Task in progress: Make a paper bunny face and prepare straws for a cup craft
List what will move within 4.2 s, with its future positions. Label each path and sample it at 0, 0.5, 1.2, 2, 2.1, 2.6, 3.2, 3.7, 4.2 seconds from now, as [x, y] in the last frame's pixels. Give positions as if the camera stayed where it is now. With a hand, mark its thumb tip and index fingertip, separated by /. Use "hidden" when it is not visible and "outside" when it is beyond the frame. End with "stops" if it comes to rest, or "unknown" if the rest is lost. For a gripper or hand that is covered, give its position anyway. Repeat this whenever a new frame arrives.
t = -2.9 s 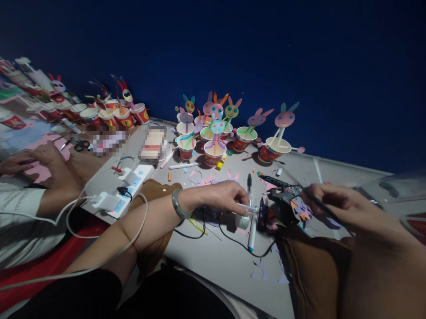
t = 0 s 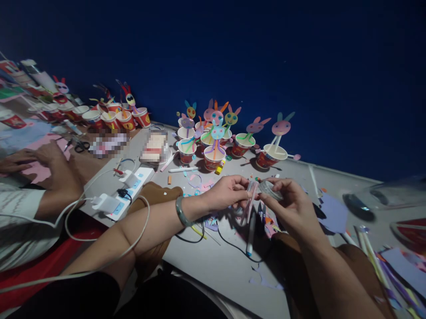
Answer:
bundle of pink straws: [250, 200] [248, 203] [245, 207] [245, 204] [242, 206] [251, 200] [256, 204] [258, 212] [258, 216]
roll of clear tape: [270, 191] [275, 196] [274, 197] [263, 186] [259, 187] [257, 187] [256, 189] stops
left hand: [264, 194]/[254, 190] [260, 195]/[253, 191] [262, 194]/[253, 196] [268, 195]/[256, 198] [269, 198]/[255, 201] [266, 201]/[253, 202] [271, 210]/[256, 209] [263, 217]/[256, 217] [264, 220]/[257, 221]
right hand: [260, 193]/[275, 191] [261, 194]/[269, 191] [255, 198]/[269, 191] [261, 200]/[262, 196] [260, 201]/[259, 195] [259, 198]/[254, 193] [260, 202]/[254, 198] [255, 197]/[260, 210] [256, 186]/[250, 196]

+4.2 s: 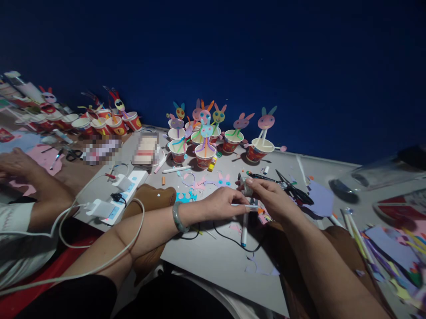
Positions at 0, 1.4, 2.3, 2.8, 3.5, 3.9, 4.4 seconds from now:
bundle of pink straws: [249, 207] [242, 203] [233, 180] [231, 190] [230, 195] stops
left hand: [253, 210]/[248, 212] [246, 205]/[245, 205] [239, 178]/[237, 179] [243, 179]/[240, 179] [244, 176]/[236, 182] [241, 176]/[234, 181] [243, 174]/[239, 182]
right hand: [244, 179]/[241, 189] [245, 185]/[245, 195] [253, 179]/[256, 192] [249, 180]/[257, 191] [241, 185]/[251, 192] stops

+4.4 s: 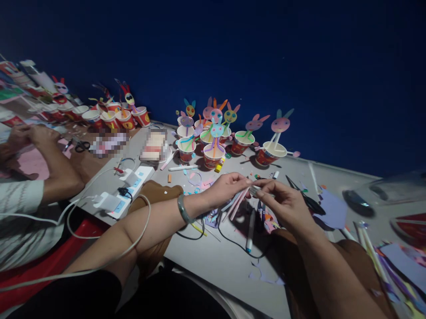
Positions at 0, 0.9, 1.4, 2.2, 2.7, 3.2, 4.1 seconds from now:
bundle of pink straws: [239, 200] [240, 202] [240, 205] [237, 198] [239, 194] [238, 184] [236, 181]
roll of clear tape: [256, 191] [259, 187] [255, 191] [253, 183] [251, 177] [245, 163] [243, 160]
black-handled scissors: [308, 199] [308, 199] [308, 199] [308, 199] [310, 198] [312, 172] [254, 196]
left hand: [255, 179]/[249, 186] [258, 183]/[246, 184] [258, 186]/[247, 187] [248, 176]/[245, 178] [245, 169]/[242, 172] [234, 159]/[233, 162] [233, 158]/[228, 160]
right hand: [255, 190]/[262, 197] [257, 189]/[264, 195] [256, 190]/[262, 195] [312, 194]/[324, 202] [309, 202]/[323, 211] [303, 183]/[315, 185] [256, 207]/[251, 203]

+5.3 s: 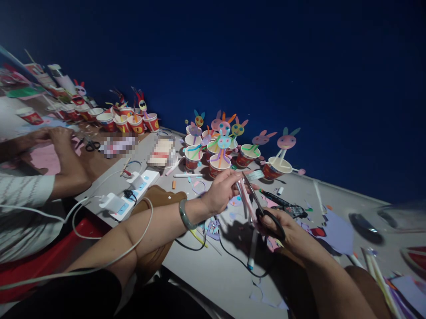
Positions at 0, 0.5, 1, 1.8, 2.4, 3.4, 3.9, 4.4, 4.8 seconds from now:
bundle of pink straws: [244, 199] [244, 201] [246, 207] [252, 223] [254, 228] [247, 220] [244, 220] [239, 212] [241, 213]
roll of clear tape: [255, 176] [251, 176] [255, 182] [268, 198] [270, 202] [263, 200] [258, 199] [256, 198] [255, 197]
black-handled scissors: [258, 209] [299, 191] [306, 199] [328, 223] stops
left hand: [245, 172]/[241, 176] [241, 173]/[241, 175] [247, 177]/[244, 180] [264, 197]/[256, 200] [269, 201]/[260, 206] [262, 193]/[253, 196] [254, 188]/[247, 190] [241, 185]/[250, 189] [245, 184]/[247, 188]
right hand: [260, 215]/[268, 229] [291, 197]/[306, 211] unknown

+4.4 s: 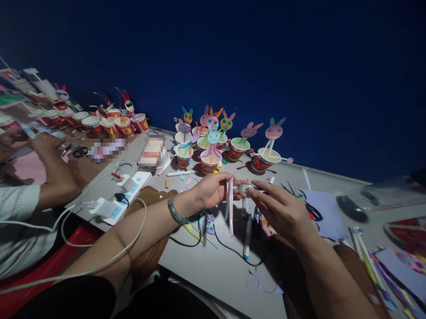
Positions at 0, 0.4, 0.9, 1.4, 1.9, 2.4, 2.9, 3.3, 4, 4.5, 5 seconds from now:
bundle of pink straws: [230, 205] [232, 205] [236, 203] [237, 208] [241, 210] [242, 207] [242, 206] [243, 210] [234, 215] [246, 207] [239, 211]
roll of clear tape: [246, 189] [244, 188] [284, 192] [314, 195] [312, 196] [307, 198] stops
left hand: [231, 178]/[239, 181] [235, 176]/[236, 180] [242, 175]/[237, 178] [251, 184]/[241, 186] [252, 186]/[249, 187] [255, 185]/[254, 186] [255, 193]/[253, 190] [260, 205]/[244, 200] [245, 207]/[239, 205] [260, 210]/[240, 209] [246, 208]/[239, 209]

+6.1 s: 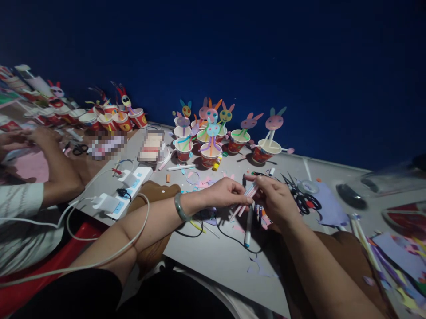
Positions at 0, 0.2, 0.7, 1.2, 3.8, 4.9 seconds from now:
bundle of pink straws: [246, 200] [246, 199] [247, 190] [231, 207] [217, 219] [217, 219]
red paper cup: hidden hidden hidden hidden [394, 176] [255, 189]
left hand: [260, 202]/[243, 206] [260, 202]/[242, 204] [253, 181]/[245, 190] [226, 154]/[231, 159] [247, 176]/[242, 165] [258, 211]/[259, 168]
right hand: [260, 173]/[243, 178] [254, 177]/[244, 182] [269, 170]/[261, 179] [235, 187]/[241, 195] [419, 203]/[421, 197] [259, 208]/[263, 203]

